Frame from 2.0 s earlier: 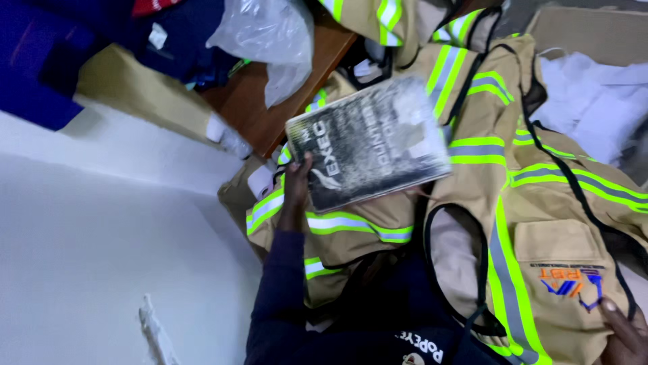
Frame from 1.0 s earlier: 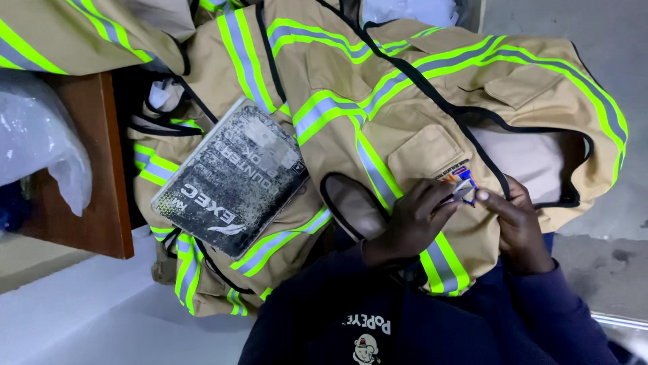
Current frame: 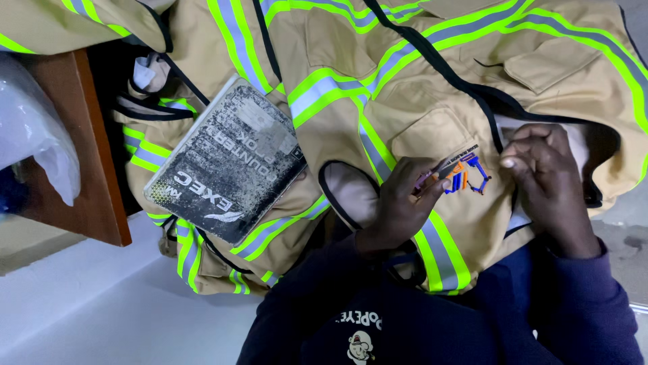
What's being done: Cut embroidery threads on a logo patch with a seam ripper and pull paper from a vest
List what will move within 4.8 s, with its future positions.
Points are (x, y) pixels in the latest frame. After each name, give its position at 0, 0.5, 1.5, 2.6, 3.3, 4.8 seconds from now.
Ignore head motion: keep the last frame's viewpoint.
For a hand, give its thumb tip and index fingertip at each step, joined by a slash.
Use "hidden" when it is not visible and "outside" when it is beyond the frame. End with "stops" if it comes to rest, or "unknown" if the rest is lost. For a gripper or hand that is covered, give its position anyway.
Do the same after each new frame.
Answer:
small metal thread snips: (442, 170) (468, 157) hidden (454, 185) (469, 178) (468, 203)
left hand: (446, 188)/(439, 169) (455, 171)/(458, 168) (446, 166)/(443, 171) (454, 206)/(456, 171) (470, 198)/(475, 179) (467, 221)/(471, 197)
right hand: (510, 162)/(508, 161) (484, 170)/(504, 138) (493, 161)/(496, 135) (483, 171)/(479, 156) (487, 160)/(490, 149) (492, 181)/(487, 173)

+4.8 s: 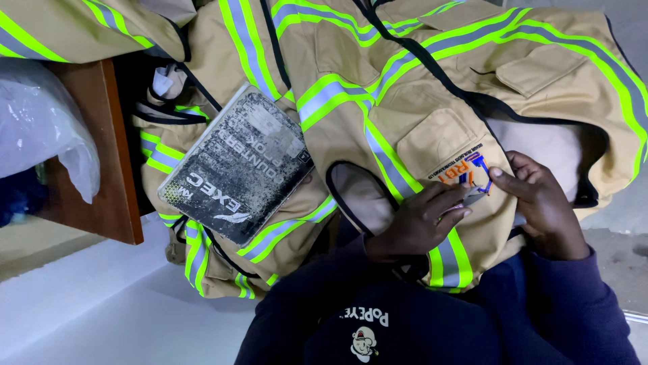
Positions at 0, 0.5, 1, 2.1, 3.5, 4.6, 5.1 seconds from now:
small metal thread snips: (470, 199) (459, 191) (463, 189) (463, 203) (461, 196) (476, 200) (464, 185)
left hand: (469, 216)/(473, 193) (455, 209)/(458, 190) (460, 206)/(467, 190) (462, 219)/(464, 198) (461, 215)/(461, 195) (471, 214)/(480, 198) (463, 203)/(463, 184)
right hand: (492, 178)/(488, 171) (493, 180)/(488, 172) (495, 180)/(491, 173) (496, 177)/(492, 179) (489, 183)/(472, 167) (499, 183)/(482, 176) (502, 180)/(489, 173)

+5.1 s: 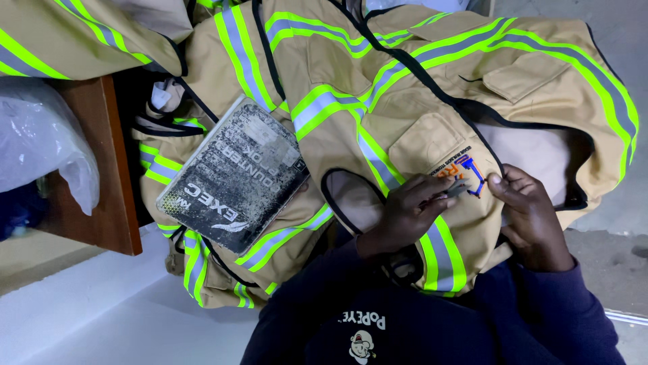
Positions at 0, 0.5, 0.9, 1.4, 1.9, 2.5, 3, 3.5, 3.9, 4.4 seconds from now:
small metal thread snips: (455, 190) (452, 190) (457, 192) (461, 193) (461, 188) (440, 169) (442, 184) (444, 185) (443, 179) (451, 177)
left hand: (454, 207)/(454, 189) (445, 194)/(465, 186) (445, 198)/(467, 189) (458, 200)/(470, 189) (457, 199)/(464, 182) (434, 180)/(437, 160) (445, 196)/(450, 179) (442, 191)/(454, 182) (446, 189)/(458, 179) (453, 186)/(464, 180)
right hand: (492, 184)/(480, 178) (494, 180)/(488, 183) (494, 180)/(485, 181) (491, 180)/(486, 180) (489, 185)/(481, 181) (470, 207)/(465, 179) (485, 188)/(473, 167) (485, 191)/(474, 173) (484, 190)/(471, 168) (491, 184)/(477, 167)

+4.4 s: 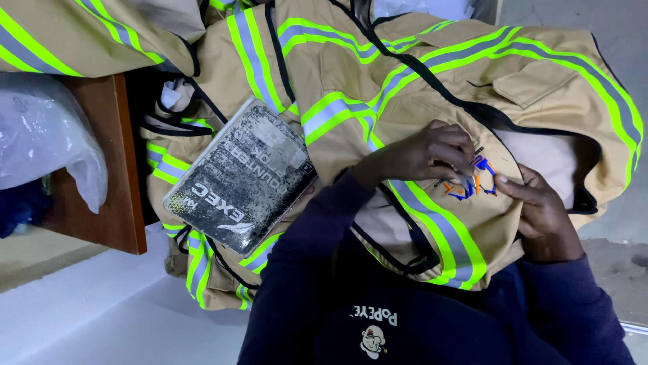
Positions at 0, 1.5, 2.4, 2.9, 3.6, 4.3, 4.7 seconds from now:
tan reflective vest with embroidered logo: (455, 121) (462, 128) (477, 148) (501, 131) stops
small metal thread snips: (462, 179) (471, 199) (465, 210) (461, 217) (469, 202) (459, 197) (460, 196)
left hand: (464, 189)/(474, 183) (458, 206)/(471, 199) (396, 204)/(404, 193) (469, 242)/(458, 192) (467, 225)/(460, 205) (458, 218)/(455, 205) (459, 216)/(456, 202)
right hand: (500, 188)/(485, 171) (486, 194)/(480, 179) (615, 215)/(586, 200) (481, 208)/(494, 183) (498, 213)/(500, 190) (493, 213)/(502, 185) (489, 215)/(494, 185)

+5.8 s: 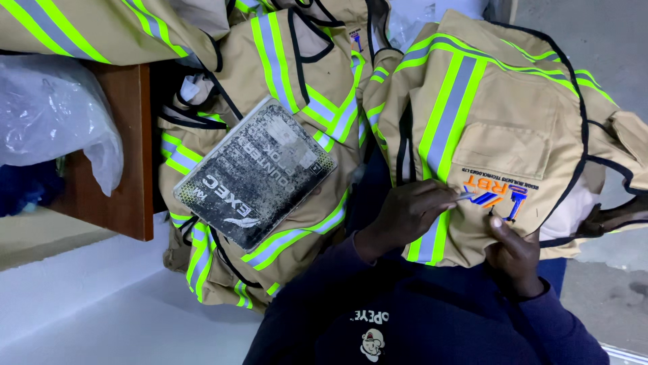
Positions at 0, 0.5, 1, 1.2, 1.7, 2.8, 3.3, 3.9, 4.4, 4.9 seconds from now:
small metal thread snips: (461, 196) (460, 192) (457, 189) (463, 185) (461, 182) (464, 182) (468, 182) (469, 178) stops
left hand: (454, 209)/(463, 202) (454, 206)/(458, 196) (451, 203)/(457, 184) (452, 192)/(467, 183) (456, 188)/(467, 178) (456, 186)/(468, 181) (461, 183)/(471, 182) (460, 182)/(470, 176) stops
right hand: (497, 224)/(510, 195) (493, 223)/(498, 197) (495, 225)/(502, 196) (495, 226)/(503, 195) (497, 225)/(497, 204) (496, 223)/(499, 198) (493, 224)/(491, 230) (496, 222)/(494, 197) (495, 223)/(494, 189) (497, 224)/(499, 192)

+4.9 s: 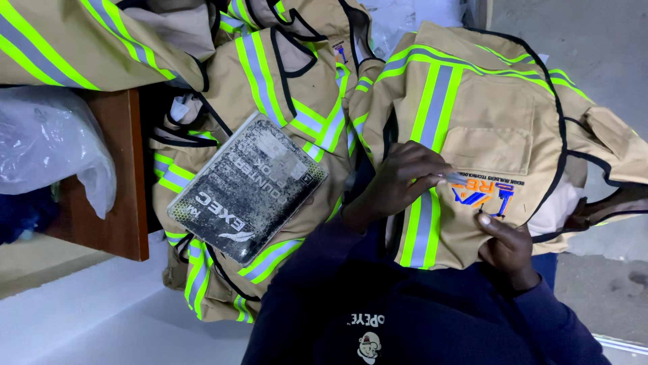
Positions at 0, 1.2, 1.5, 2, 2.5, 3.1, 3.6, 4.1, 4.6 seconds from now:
small metal thread snips: (453, 178) (448, 209) (449, 209) (452, 211) (450, 207) (456, 206) (457, 202) (458, 206) (470, 197)
left hand: (442, 182)/(455, 176) (451, 229)/(445, 206) (452, 228)/(446, 201) (461, 229)/(453, 209) (454, 225)/(449, 211) (452, 220)/(454, 201) (451, 215)/(458, 199) (451, 214)/(460, 208) (464, 209)/(472, 197)
right hand: (482, 222)/(483, 191) (486, 215)/(483, 182) (483, 216)/(481, 183) (479, 208)/(476, 189) (480, 211)/(476, 189) (487, 209)/(486, 194) (489, 211)/(486, 196) stops

